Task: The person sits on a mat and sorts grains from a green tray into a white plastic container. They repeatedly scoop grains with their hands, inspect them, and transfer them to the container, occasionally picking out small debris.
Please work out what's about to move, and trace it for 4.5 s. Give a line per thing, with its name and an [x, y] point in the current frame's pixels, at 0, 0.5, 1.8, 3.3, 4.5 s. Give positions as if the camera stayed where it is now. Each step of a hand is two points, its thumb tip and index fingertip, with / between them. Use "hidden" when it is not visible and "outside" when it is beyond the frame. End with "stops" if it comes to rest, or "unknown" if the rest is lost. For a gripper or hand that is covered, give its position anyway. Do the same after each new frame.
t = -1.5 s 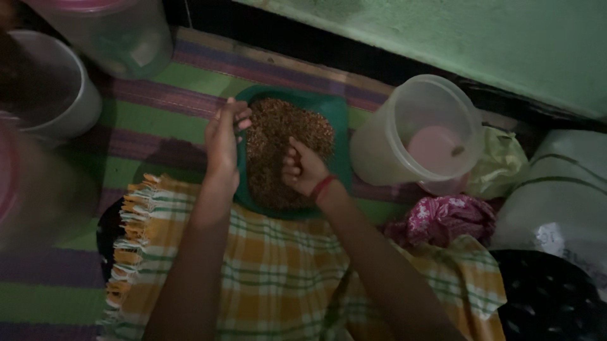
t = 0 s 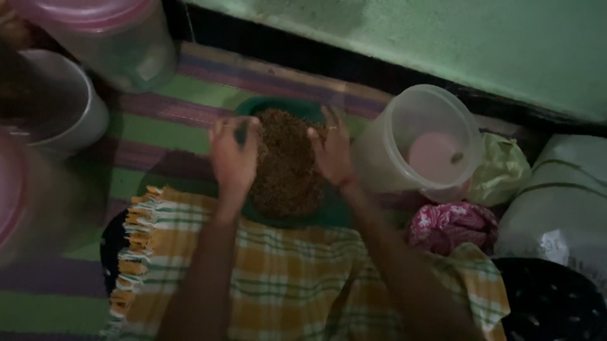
left hand: [256, 122]/[249, 124] [264, 125]/[244, 108] [255, 118]/[239, 110] [250, 119]/[246, 113] [245, 117]/[245, 115]
right hand: [310, 127]/[324, 105] [284, 132]/[302, 114] [298, 142]/[294, 149] [318, 149]/[332, 130] [286, 137]/[284, 156]

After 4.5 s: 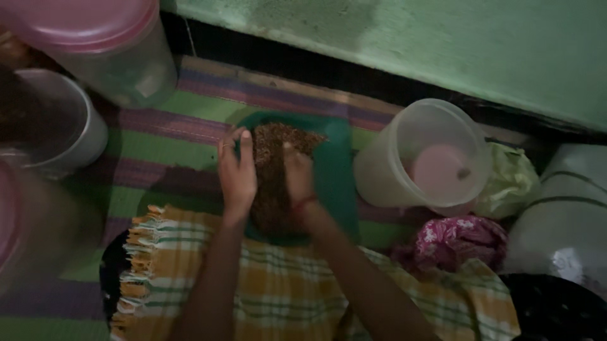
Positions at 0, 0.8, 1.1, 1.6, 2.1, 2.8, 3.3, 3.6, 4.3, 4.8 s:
right hand: [286, 149]/[285, 168] [447, 100]/[433, 127] [424, 138]/[426, 139] [277, 188]/[280, 174] [275, 192]/[276, 179] [273, 193]/[272, 184] [279, 187]/[277, 184] [289, 173]/[285, 165] [299, 147]/[313, 130] [258, 191]/[262, 188]

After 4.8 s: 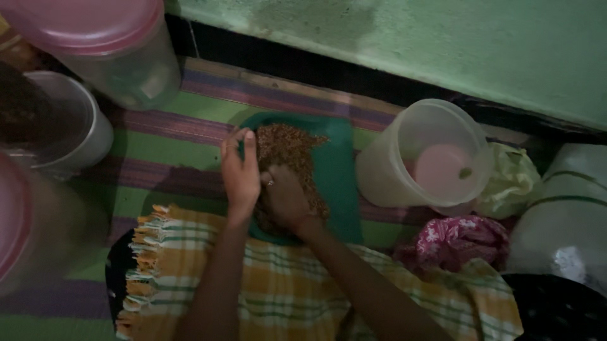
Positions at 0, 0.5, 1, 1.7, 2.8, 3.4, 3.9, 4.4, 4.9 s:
brown grains: [286, 170] [287, 175] [298, 170] [289, 182] [281, 179] [285, 174] [291, 175] [287, 180] [292, 187]
left hand: [248, 134]/[248, 131] [249, 133]/[247, 133] [248, 133]/[247, 132] [248, 135]/[249, 134] [245, 133]/[246, 131] [241, 134]/[245, 134] [243, 135]/[245, 135] [243, 135]/[245, 134] [267, 138]/[259, 130]
right hand: [261, 191]/[265, 188] [298, 152]/[288, 161] [320, 150]/[294, 143] [459, 112]/[454, 124] [275, 151]/[295, 129] [261, 182]/[268, 184] [306, 157]/[296, 152] [313, 152]/[315, 170] [376, 113]/[380, 140]

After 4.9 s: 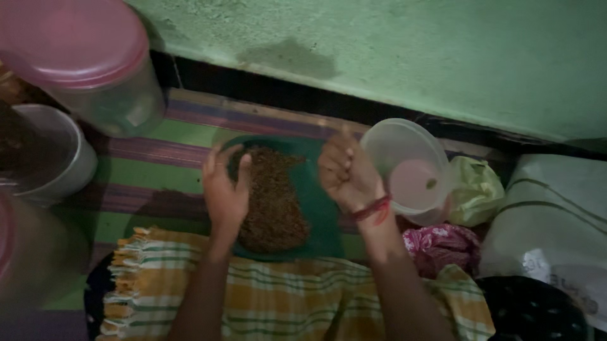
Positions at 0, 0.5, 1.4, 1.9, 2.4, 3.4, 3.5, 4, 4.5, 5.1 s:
brown grains: [271, 201] [277, 189] [278, 191] [274, 197] [274, 197] [262, 194] stops
left hand: [246, 156]/[239, 149] [302, 200]/[295, 181] [297, 198]/[303, 187] [262, 161]/[248, 152] [234, 155]/[228, 153] [228, 150]/[226, 150] [228, 149]/[227, 149] [225, 150]/[225, 151] [221, 151]/[225, 154] [212, 151]/[222, 148]
right hand: [345, 129]/[349, 154] [313, 150]/[316, 172] [300, 164]/[293, 166] [344, 153]/[345, 163] [412, 132]/[412, 132] [268, 194]/[277, 188] [267, 192]/[277, 189] [277, 184]/[273, 189] [273, 198]/[279, 184] [270, 215]/[274, 181]

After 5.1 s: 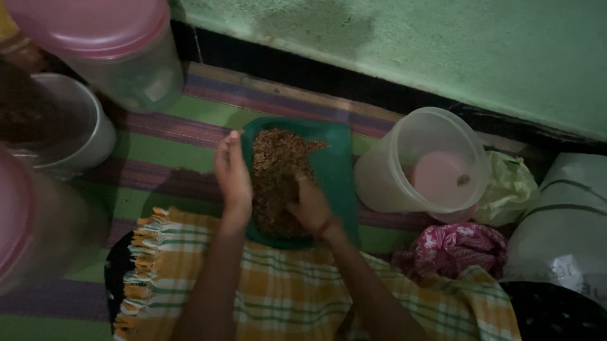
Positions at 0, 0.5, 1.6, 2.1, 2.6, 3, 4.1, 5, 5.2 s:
brown grains: [282, 182] [283, 185] [288, 179] [294, 177] [296, 176] [294, 178] [285, 186] stops
right hand: [287, 204]/[292, 169] [300, 160]/[319, 139] [303, 160]/[285, 157] [314, 153]/[285, 144] [316, 151]/[289, 139] [300, 169]/[289, 142] [377, 148]/[372, 157] [317, 149]/[327, 128] [288, 170]/[303, 150]

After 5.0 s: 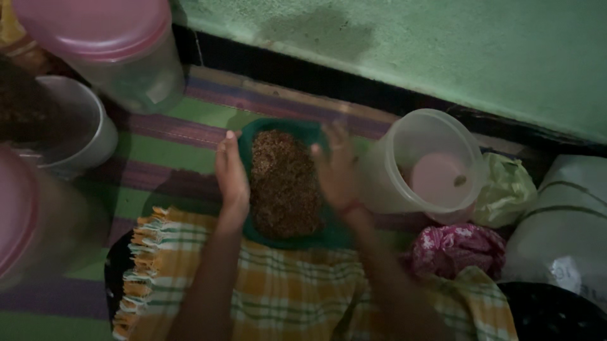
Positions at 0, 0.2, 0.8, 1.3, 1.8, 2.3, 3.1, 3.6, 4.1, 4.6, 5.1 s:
right hand: [316, 147]/[326, 126] [288, 168]/[302, 148] [258, 179]/[266, 182] [308, 156]/[291, 152] [452, 112]/[438, 141] [374, 151]/[391, 126] [262, 156]/[270, 140] [282, 145]/[283, 164] [311, 155]/[314, 172] [426, 129]/[427, 146] [318, 155]/[335, 138]

